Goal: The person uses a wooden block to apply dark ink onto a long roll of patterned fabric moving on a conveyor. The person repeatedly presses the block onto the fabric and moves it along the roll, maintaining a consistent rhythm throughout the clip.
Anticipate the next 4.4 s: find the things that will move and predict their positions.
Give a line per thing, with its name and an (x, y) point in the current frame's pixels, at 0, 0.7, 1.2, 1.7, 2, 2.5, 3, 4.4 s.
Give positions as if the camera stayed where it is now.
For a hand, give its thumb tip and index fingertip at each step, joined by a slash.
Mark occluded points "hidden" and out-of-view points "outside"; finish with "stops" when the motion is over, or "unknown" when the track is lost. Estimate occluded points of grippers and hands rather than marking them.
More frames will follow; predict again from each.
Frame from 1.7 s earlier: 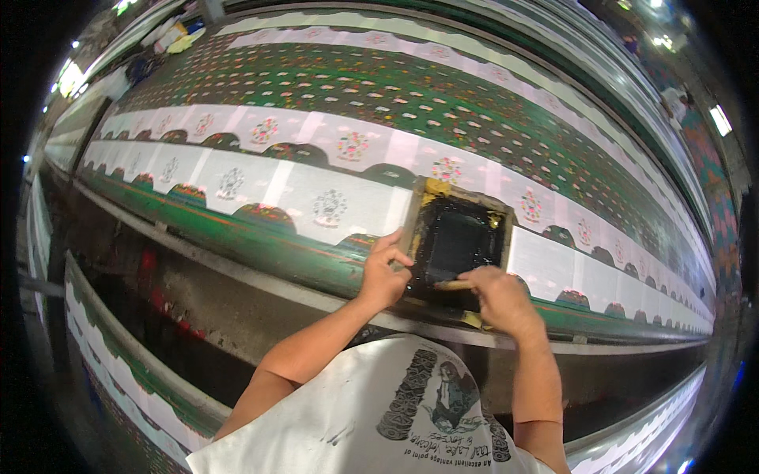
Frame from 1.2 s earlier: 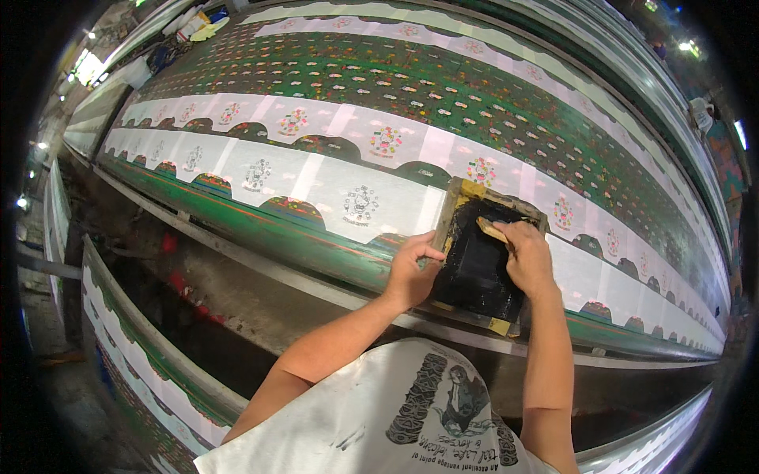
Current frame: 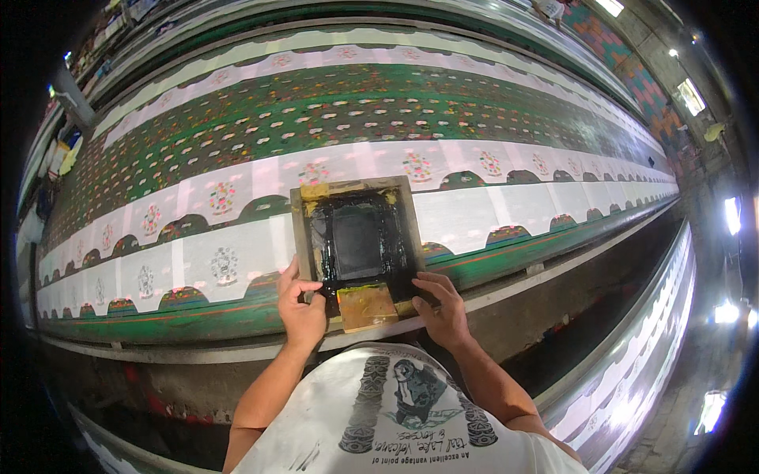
wooden screen printing frame: (358, 251) (461, 232) (459, 230) (460, 233) (460, 231) (463, 233) (522, 220) (537, 218)
wooden squeegee block: (366, 306) (468, 279) (478, 265) (458, 203) (469, 255) (473, 277) (530, 259) (530, 188)
left hand: (318, 294)/(320, 286) (422, 271)/(425, 265) (427, 268)/(429, 263) (421, 261)/(423, 253) (424, 263)/(426, 249) (425, 272)/(430, 255) (494, 253)/(501, 244) (516, 240)/(512, 222)
right hand: (414, 302)/(415, 281) (494, 292)/(493, 276) (494, 264)/(479, 256) (475, 207)/(458, 199) (487, 262)/(470, 251) (503, 280)/(502, 262) (552, 265)/(553, 252) (540, 192)/(529, 185)

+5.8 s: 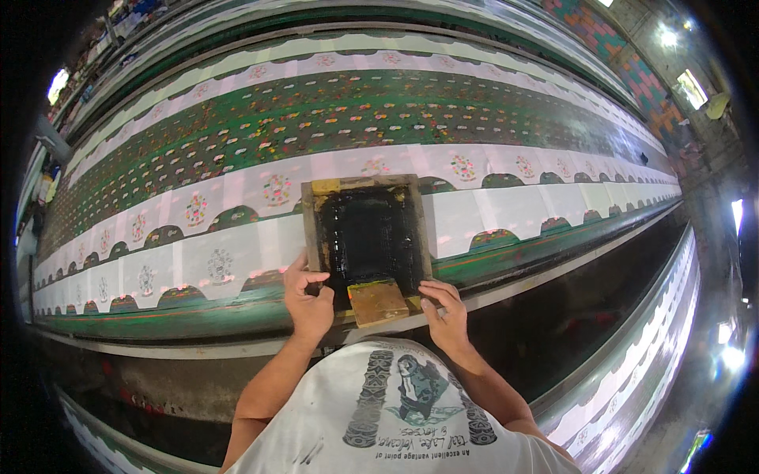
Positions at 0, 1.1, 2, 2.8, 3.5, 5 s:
wooden screen printing frame: (368, 246) (444, 233) (442, 238) (456, 232) (522, 222) (520, 224)
wooden squeegee block: (378, 302) (460, 276) (446, 242) (468, 281) (531, 259) (529, 235)
left hand: (323, 289)/(324, 277) (406, 271)/(405, 263) (400, 261)/(391, 241) (417, 270)/(420, 254) (492, 248)/(495, 239) (490, 242)/(489, 226)
right hand: (423, 303)/(421, 288) (475, 286)/(458, 274) (464, 253)/(443, 239) (502, 277)/(503, 258) (552, 260)/(553, 247) (542, 241)/(529, 232)

